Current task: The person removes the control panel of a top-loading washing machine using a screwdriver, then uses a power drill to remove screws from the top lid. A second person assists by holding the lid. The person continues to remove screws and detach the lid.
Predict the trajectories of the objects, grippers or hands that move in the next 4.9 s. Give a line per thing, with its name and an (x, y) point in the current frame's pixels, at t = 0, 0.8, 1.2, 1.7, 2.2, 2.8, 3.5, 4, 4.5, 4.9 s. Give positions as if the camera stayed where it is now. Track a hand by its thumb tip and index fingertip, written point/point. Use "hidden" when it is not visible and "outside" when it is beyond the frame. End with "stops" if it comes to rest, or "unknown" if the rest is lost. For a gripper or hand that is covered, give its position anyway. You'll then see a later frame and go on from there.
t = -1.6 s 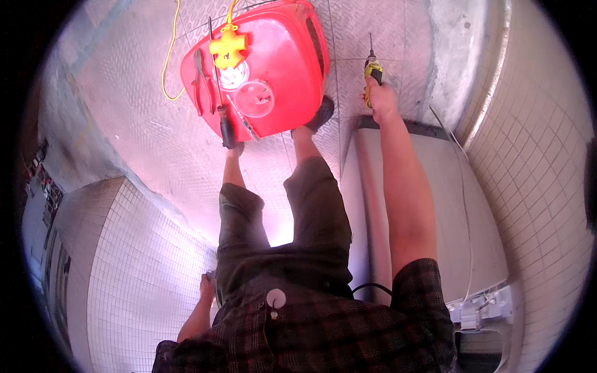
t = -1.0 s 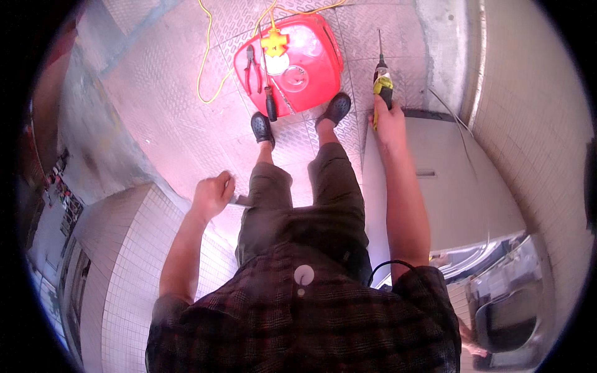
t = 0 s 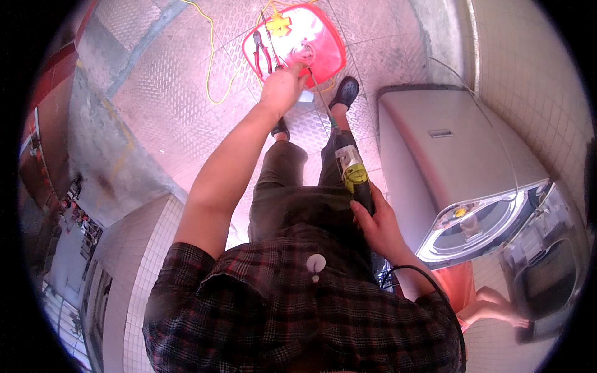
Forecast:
yellow-green cordless drill: (353, 173) (364, 166) (368, 170) (380, 258) (397, 256) (462, 269) (475, 275) (424, 240) (368, 99) (366, 109)
gray plastic cover: (305, 96) (304, 84) (291, 114) (282, 134) (344, 256) (436, 307) (463, 324) (469, 309) (512, 332) (518, 333)
left hand: (305, 77)/(300, 66) (300, 63)/(291, 61) (275, 95)/(285, 96) (256, 111)/(285, 106) (394, 233)/(388, 225) (464, 274)/(455, 266) (488, 282)/(488, 264) (441, 239)/(439, 226) (385, 93)/(378, 83) (375, 109)/(371, 103)
right hand: (354, 206)/(365, 183) (365, 198)/(372, 176) (366, 197)/(366, 185) (359, 278)/(366, 254) (379, 275)/(397, 258) (412, 332)/(436, 339) (458, 336)/(473, 322) (469, 322)/(479, 309) (513, 342)/(507, 334) (523, 333)/(512, 339)

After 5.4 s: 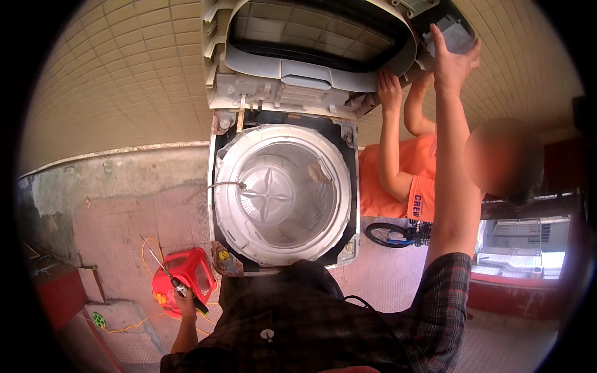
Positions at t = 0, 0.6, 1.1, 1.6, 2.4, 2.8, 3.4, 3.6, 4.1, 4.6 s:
yellow-green cordless drill: (184, 291) (192, 295) (193, 295) (196, 295) (197, 296) (195, 297) (228, 310) (237, 319) (237, 319) (294, 271)
gray plastic cover: (452, 35) (446, 27) (445, 26) (443, 24) (443, 25) (443, 27) (449, 19) (440, 17) (449, 31) hidden
left hand: (190, 288)/(185, 287) (196, 292)/(192, 292) (198, 293)/(194, 293) (200, 294)/(196, 293) (202, 294)/(198, 293) (201, 296)/(197, 295) (230, 306)/(227, 307) (242, 317)/(239, 317) (239, 315)/(236, 316) (295, 274)/(293, 258)

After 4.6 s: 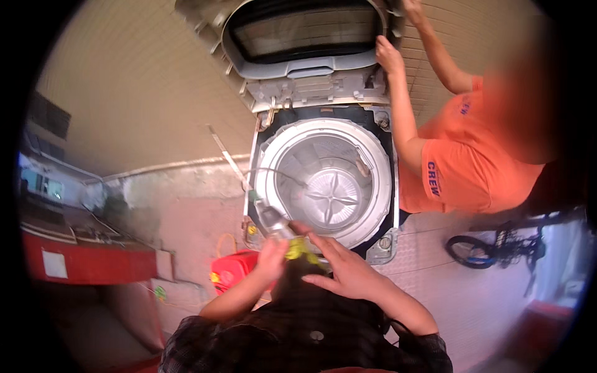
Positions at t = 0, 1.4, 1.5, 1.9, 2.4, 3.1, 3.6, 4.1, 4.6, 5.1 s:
yellow-green cordless drill: (289, 241) (360, 269) (360, 268) (354, 268) (354, 265) (355, 263) (356, 263) (362, 273) (349, 278) (273, 316)
left hand: (286, 241)/(294, 228) outside outside outside outside outside outside (382, 20)/outside (305, 258)/(305, 251) (253, 304)/(263, 299)
right hand: (311, 273)/(317, 228) (360, 295)/(374, 257) (360, 294)/(374, 256) (356, 293)/(368, 255) (355, 291)/(368, 252) (353, 289)/(368, 252) (355, 288)/(370, 252) (359, 300)/(376, 263) (348, 304)/(360, 265) (289, 331)/(278, 305)

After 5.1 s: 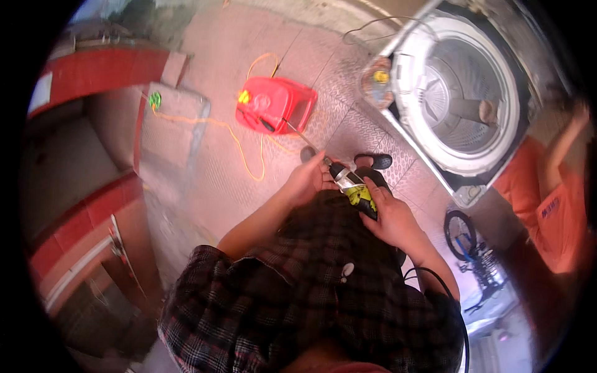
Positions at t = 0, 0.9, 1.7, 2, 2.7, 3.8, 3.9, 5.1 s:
yellow-green cordless drill: (354, 190) (254, 115) (250, 104) (252, 106) (250, 108) (258, 138) (260, 140) (417, 197)
small metal screw: hidden hidden hidden hidden hidden (253, 139) (254, 140) (437, 7)
left hand: (324, 160)/(339, 159) (284, 185)/(293, 185) (310, 240)/(315, 242) (313, 244)/(318, 247) (299, 235)/(302, 237) (249, 139)/(253, 135) (248, 140)/(253, 136) outside/(448, 3)
right hand: (365, 219)/(369, 181) (251, 123)/(250, 107) (250, 110)/(244, 98) (251, 112)/(245, 100) (250, 113)/(242, 102) (258, 158)/(258, 130) (260, 160)/(259, 132) (404, 220)/(431, 201)

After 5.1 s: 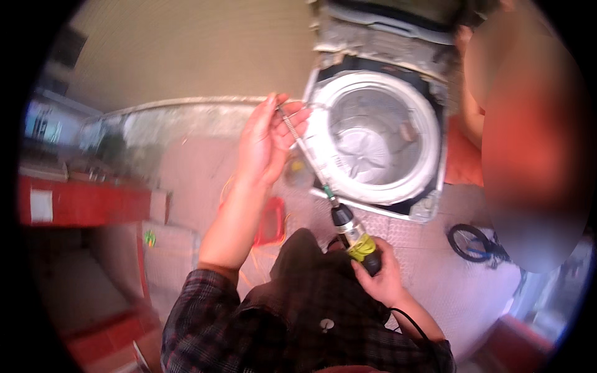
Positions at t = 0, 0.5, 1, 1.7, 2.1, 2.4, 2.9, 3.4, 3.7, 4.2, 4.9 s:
yellow-green cordless drill: (357, 242) (446, 184) (519, 101) (524, 38) (533, 36) (531, 36) (527, 43) (524, 38) (521, 29) (540, 32) hidden
small metal screw: (279, 108) (455, 6) hidden hidden hidden hidden hidden hidden hidden hidden hidden
left hand: (267, 100)/(286, 97) (454, 1)/(464, 12) outside outside outside outside outside outside outside outside (460, 62)/(468, 64)
right hand: (356, 264)/(371, 239) (434, 216)/(449, 186) (517, 134)/(523, 113) (527, 55)/(518, 55) (543, 48)/(534, 48) (539, 48)/(530, 47) (529, 57)/(527, 55) (530, 54)/(524, 51) (531, 47)/(525, 46) unknown

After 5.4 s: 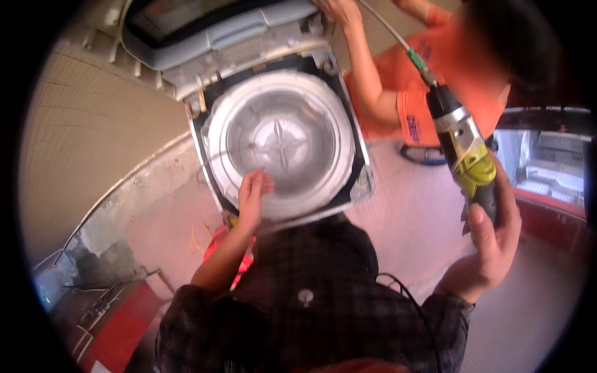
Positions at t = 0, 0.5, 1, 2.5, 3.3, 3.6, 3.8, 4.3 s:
yellow-green cordless drill: (471, 163) (422, 202) (365, 237) (397, 269) (379, 226) (372, 199) (374, 187) (372, 196)
left hand: (259, 173)/(263, 167) outside (360, 361)/outside (308, 211)/(311, 186) (314, 214)/(315, 188) stops
right hand: (479, 206)/(489, 155) (430, 238)/(434, 197) (377, 259)/(377, 229) (403, 284)/(402, 265) (378, 234)/(381, 226) (374, 209)/(376, 202) (375, 197)/(376, 191) (373, 200)/(372, 195)

